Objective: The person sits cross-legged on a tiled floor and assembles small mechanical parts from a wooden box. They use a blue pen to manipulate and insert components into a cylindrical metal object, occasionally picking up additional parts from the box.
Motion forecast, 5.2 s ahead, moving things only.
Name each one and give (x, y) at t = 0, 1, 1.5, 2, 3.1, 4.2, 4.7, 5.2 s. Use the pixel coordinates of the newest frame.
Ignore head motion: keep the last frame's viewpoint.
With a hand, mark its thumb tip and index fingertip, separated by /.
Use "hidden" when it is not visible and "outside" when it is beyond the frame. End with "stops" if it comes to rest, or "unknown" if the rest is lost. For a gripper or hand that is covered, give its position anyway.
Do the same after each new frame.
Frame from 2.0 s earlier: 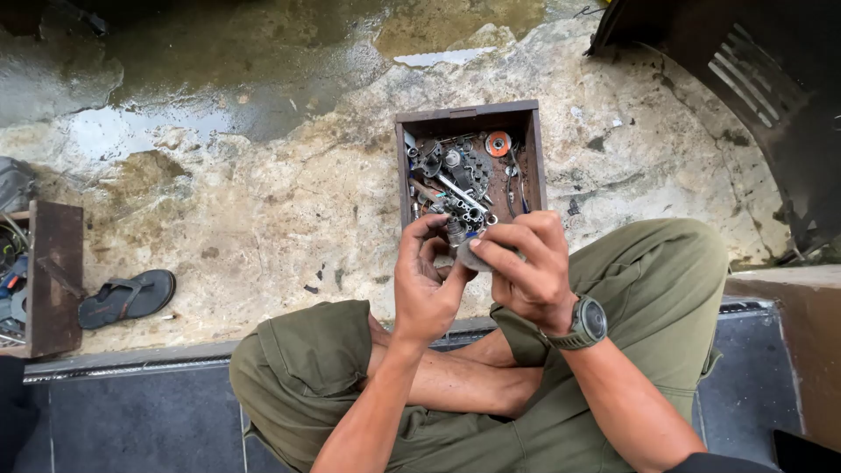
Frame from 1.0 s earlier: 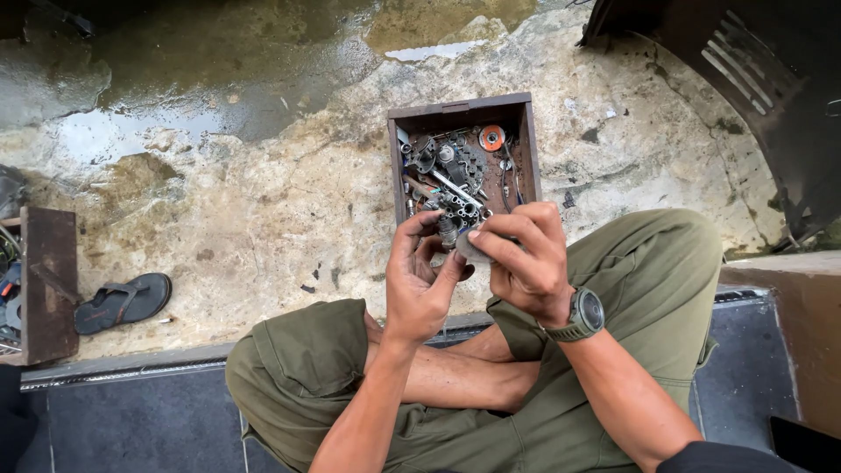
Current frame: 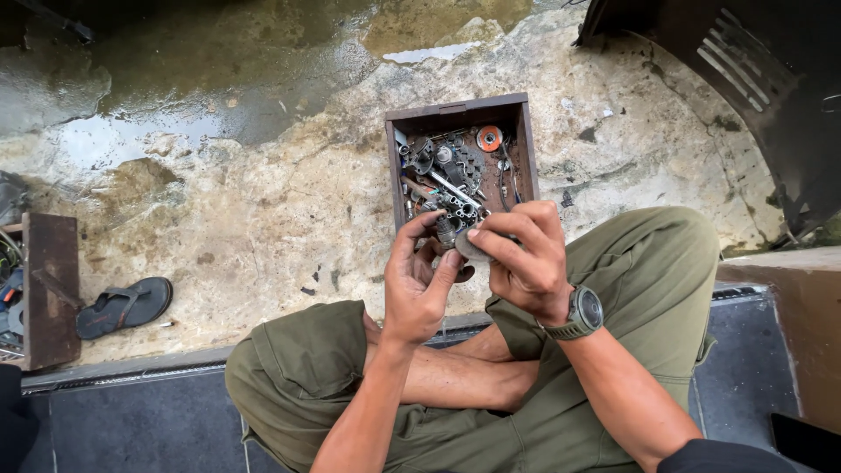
spark plug: (445, 235) (445, 236) (446, 235) (447, 235) (429, 227) (388, 214) (392, 210) (401, 214)
grey abrasive disc: (472, 244) (473, 243) (472, 246) (473, 249) (516, 170) (488, 195) stops
thin grey metal strip: hidden hidden hidden hidden hidden hidden (502, 164) (437, 144)
left hand: (454, 253)/(442, 215) (450, 256)/(444, 218) (448, 253)/(446, 214) (447, 253)/(442, 213) (429, 243)/(426, 202) (389, 225)/(376, 195) (393, 223)/(382, 191) (401, 229)/(392, 199)
right hand: (497, 230)/(466, 239) (496, 227)/(469, 239) (497, 231)/(467, 240) (493, 230)/(466, 243) (515, 170)/(509, 166) (505, 213)/(508, 213) (509, 200)/(512, 202) (477, 181)/(464, 171)

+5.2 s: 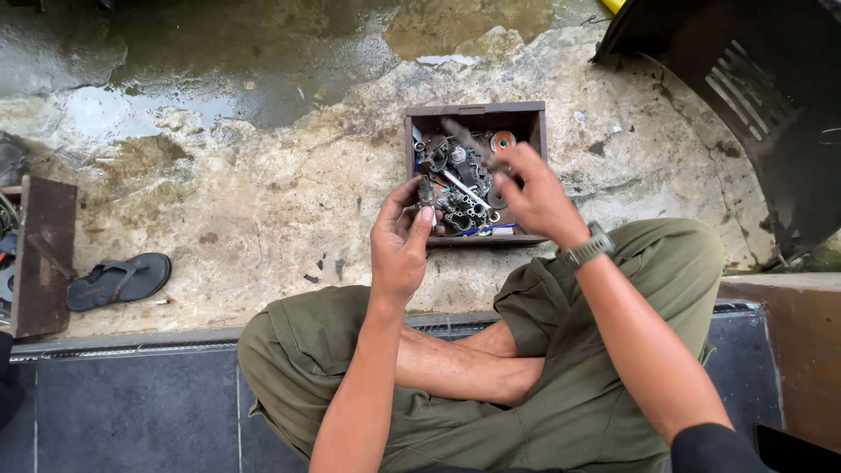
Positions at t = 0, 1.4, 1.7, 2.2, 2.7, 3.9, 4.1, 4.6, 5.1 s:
spark plug: (427, 200) (451, 211) (454, 210) (459, 210) (460, 207) (463, 205) stops
thin grey metal strip: (464, 137) (470, 205) (472, 205) (474, 206) (514, 181) (477, 199) stops
left hand: (426, 214)/(420, 185) (453, 218)/(448, 190) (456, 217)/(452, 189) (461, 220)/(454, 192) (456, 217)/(451, 192) (467, 219)/(454, 193) (465, 215)/(454, 190) (469, 217)/(457, 189) (469, 219)/(457, 197)
right hand: (499, 175)/(487, 165) (490, 197)/(495, 212) (493, 197)/(498, 210) (493, 199)/(494, 214) (520, 184)/(512, 176) (498, 194)/(477, 190) (490, 200)/(475, 195) (493, 202)/(474, 196) (501, 206)/(475, 205)

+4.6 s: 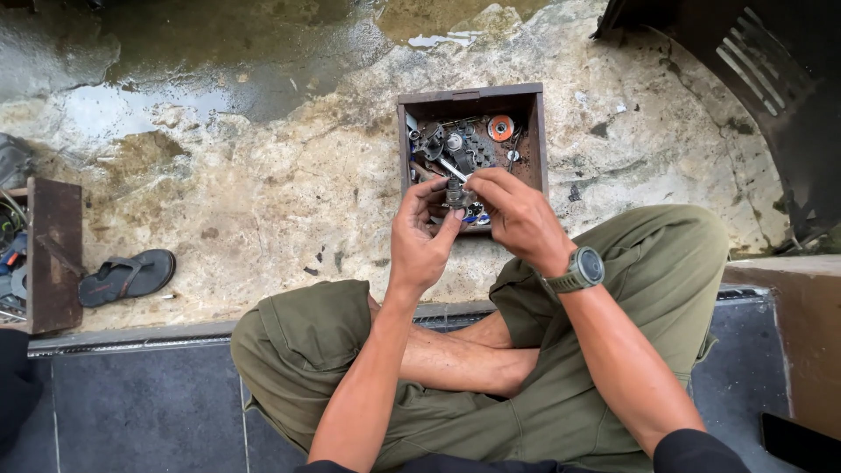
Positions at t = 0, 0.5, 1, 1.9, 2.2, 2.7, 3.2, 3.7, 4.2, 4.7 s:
right hand: (485, 193)/(465, 187) (494, 197)/(467, 197) (496, 200)/(464, 197) (502, 191)/(470, 187) (501, 198)/(463, 190) (501, 198)/(466, 192) (494, 196)/(463, 195) (500, 195)/(466, 194) (507, 195)/(472, 191) (508, 194)/(471, 193)

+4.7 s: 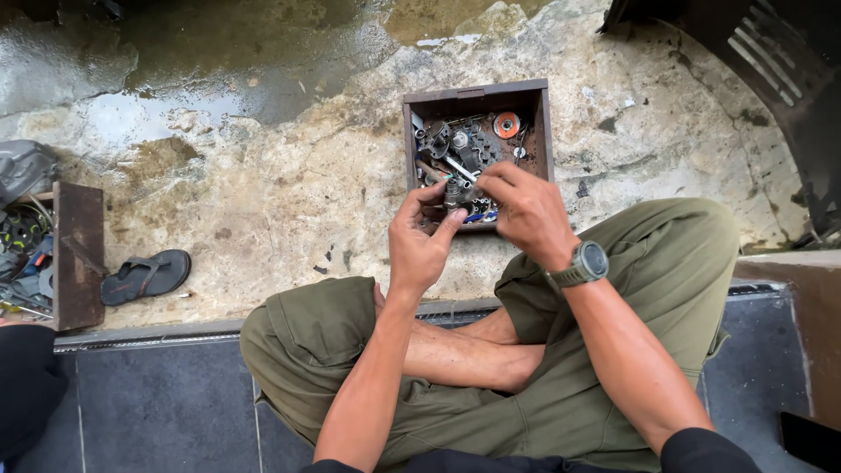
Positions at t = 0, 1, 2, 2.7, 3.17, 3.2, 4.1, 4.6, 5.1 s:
spark plug: (452, 198) (456, 194) (455, 199) (448, 198) (443, 202) (443, 201) (435, 197) stops
thin grey metal strip: (470, 193) (481, 175) (472, 183) (473, 180) (471, 186) (469, 185) stops
left hand: (465, 211)/(446, 185) (466, 207)/(451, 185) (466, 206)/(454, 183) (457, 201)/(459, 176) (462, 195)/(452, 180) (462, 194)/(452, 180) (449, 194)/(437, 184) (446, 193)/(433, 182) (442, 193)/(430, 181)
right hand: (508, 190)/(471, 189) (516, 177)/(490, 173) (492, 178)/(478, 178) (495, 171)/(486, 173) (485, 185)/(478, 186) (482, 187)/(475, 189) (469, 192)/(468, 193) (492, 195)/(480, 198) (489, 195)/(483, 203)

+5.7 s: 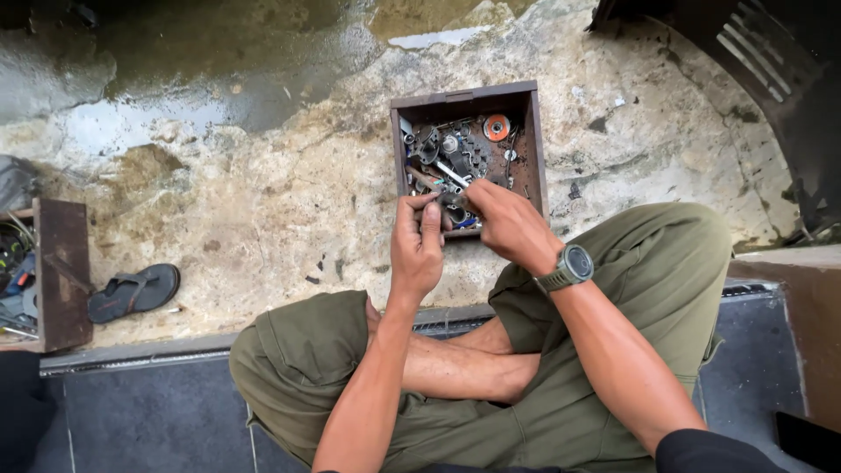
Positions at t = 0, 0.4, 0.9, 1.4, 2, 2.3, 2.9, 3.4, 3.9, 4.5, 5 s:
right hand: (485, 203)/(478, 213) (500, 203)/(475, 213) (491, 203)/(471, 213) (472, 206)/(460, 219) (481, 205)/(464, 214) (478, 199)/(461, 204) (470, 204)/(458, 217) (492, 204)/(474, 214) (502, 205)/(475, 211) (489, 205)/(474, 212) (477, 204)/(464, 217)

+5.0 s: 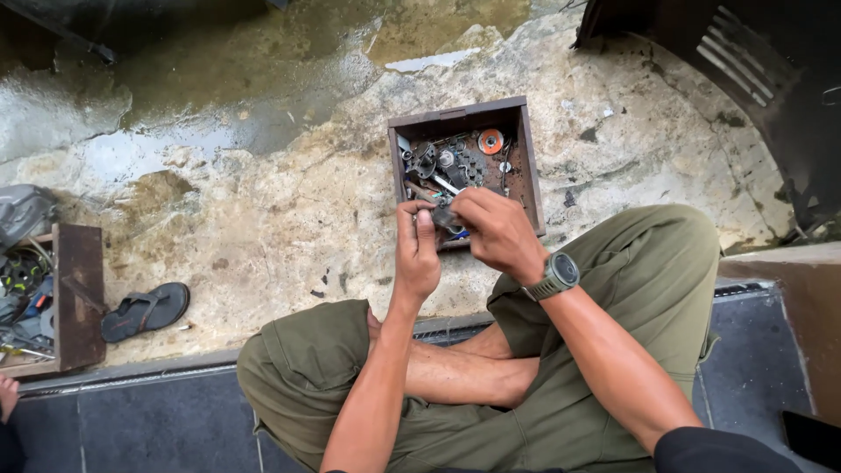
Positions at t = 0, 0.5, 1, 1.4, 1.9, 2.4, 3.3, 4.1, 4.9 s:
thin grey metal strip: (447, 217) (453, 205) (450, 204) (462, 198) (453, 210) (465, 197) (472, 199) (465, 198) (450, 206)
right hand: (469, 209)/(457, 222) (481, 206)/(471, 216) (478, 204)/(466, 215) (480, 201)/(475, 212) (487, 210)/(467, 218) (480, 199)/(475, 206) (475, 201)/(477, 209) (477, 202)/(478, 210) (486, 210)/(464, 214)

